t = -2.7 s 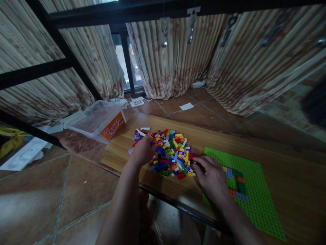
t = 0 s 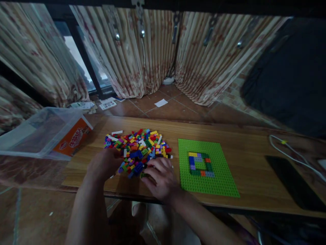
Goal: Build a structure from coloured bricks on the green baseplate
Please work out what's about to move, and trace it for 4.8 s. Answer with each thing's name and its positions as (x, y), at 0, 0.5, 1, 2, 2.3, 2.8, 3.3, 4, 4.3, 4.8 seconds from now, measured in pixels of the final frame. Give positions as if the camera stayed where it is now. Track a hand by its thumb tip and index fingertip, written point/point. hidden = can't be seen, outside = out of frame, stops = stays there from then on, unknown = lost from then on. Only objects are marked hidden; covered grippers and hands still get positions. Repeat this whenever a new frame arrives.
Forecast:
left hand: (122, 160)/(124, 159) (120, 160)/(123, 161) (122, 160)/(122, 161) (199, 163)/(205, 158) (195, 156)/(199, 152) (195, 157)/(197, 154) (195, 158)/(198, 155) (196, 157)/(198, 154) (199, 159)/(203, 155) (202, 166)/(205, 159)
right hand: (143, 179)/(144, 174) (145, 178)/(145, 175) (145, 178)/(145, 174) (210, 161)/(206, 159) (213, 161)/(210, 158) (206, 161)/(205, 158) (207, 160)/(204, 160) (211, 158)/(207, 154) (217, 153)/(212, 153) (208, 157)/(208, 156)

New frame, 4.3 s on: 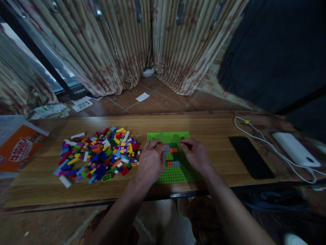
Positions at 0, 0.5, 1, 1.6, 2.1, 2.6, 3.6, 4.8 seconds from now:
left hand: (164, 152)/(168, 147) (168, 159)/(172, 151) (168, 159)/(172, 152) (160, 149)/(164, 141) (155, 151)/(158, 143) (154, 152)/(159, 147) (93, 132)/(96, 128) (85, 136)/(88, 132)
right hand: (182, 143)/(179, 144) (176, 148)/(176, 147) (175, 149)/(176, 147) (189, 137)/(186, 140) (172, 146)/(172, 148) (174, 143)/(174, 146) (172, 165)/(166, 145) (119, 179)/(120, 178)

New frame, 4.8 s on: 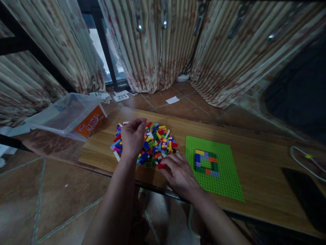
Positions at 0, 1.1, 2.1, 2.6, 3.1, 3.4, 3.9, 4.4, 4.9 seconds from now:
red brick: (161, 166) (207, 161) stops
left hand: (147, 123)/(148, 121) (194, 154)/(198, 156) (195, 155)/(197, 149) (202, 159)/(196, 150) (202, 159)/(194, 148) (201, 159)/(196, 148) (193, 147)/(195, 141) (157, 117)/(162, 120) (125, 122)/(134, 119)
right hand: (161, 168)/(161, 168) (208, 163)/(203, 161) (211, 156)/(220, 147) (207, 157)/(215, 147) (205, 157)/(213, 147) (210, 154)/(215, 147) (239, 148)/(237, 148) (228, 146)/(223, 145) (165, 168)/(161, 164)

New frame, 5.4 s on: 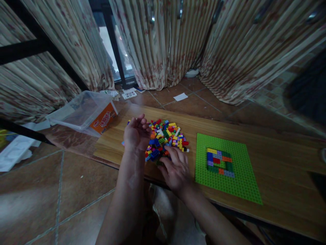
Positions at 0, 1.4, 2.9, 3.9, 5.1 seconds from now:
lime green brick: (160, 163) (229, 159) (224, 159) (225, 160) hidden
left hand: (136, 117)/(142, 116) (218, 155)/(220, 156) (215, 157)/(220, 158) (216, 157)/(219, 156) (217, 165)/(217, 164)
right hand: (160, 165)/(159, 162) (232, 161)/(225, 159) (227, 163)/(219, 154) (226, 162)/(221, 154) (226, 160)/(227, 153)

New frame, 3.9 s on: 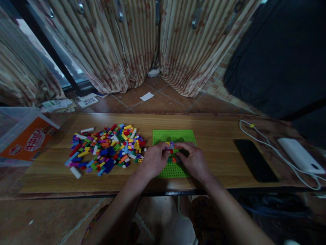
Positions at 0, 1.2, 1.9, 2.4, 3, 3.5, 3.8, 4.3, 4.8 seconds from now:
lime green brick: (176, 151) hidden hidden (170, 156) stops
left hand: (168, 151)/(172, 149) (171, 157)/(173, 156) (171, 156)/(175, 153) (155, 141)/(159, 138) (163, 151)/(168, 150) (163, 153)/(169, 153) (164, 153)/(168, 154) (163, 155)/(168, 154) (158, 146)/(164, 142)
right hand: (178, 152)/(173, 146) (180, 150)/(180, 144) (183, 145)/(182, 141) (180, 148)/(176, 147) (175, 146)/(177, 145) (175, 147)/(176, 146) (176, 147)/(176, 145) (176, 146)/(175, 145) (195, 134)/(192, 133)

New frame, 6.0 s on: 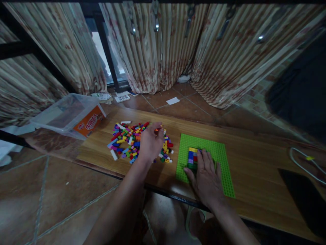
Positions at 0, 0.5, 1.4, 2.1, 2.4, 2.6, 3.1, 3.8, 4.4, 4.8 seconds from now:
small white brick: hidden (163, 161) hidden hidden hidden hidden hidden hidden (171, 149) (174, 151)
left hand: (161, 130)/(162, 125) (155, 127)/(155, 121) (157, 127)/(157, 123) (158, 129)/(158, 125) (158, 130)/(160, 126) (153, 127)/(152, 124) (149, 126)/(149, 123) (148, 125)/(148, 123) (171, 145)/(172, 151) (176, 150)/(175, 153)
right hand: (186, 167)/(199, 150) (171, 166)/(171, 157) (165, 159)/(165, 154) (166, 157)/(165, 152) (168, 156)/(167, 154) (170, 156)/(169, 154) (167, 157)/(164, 152) (151, 158)/(148, 155) (168, 151)/(167, 142) (174, 153)/(171, 149)

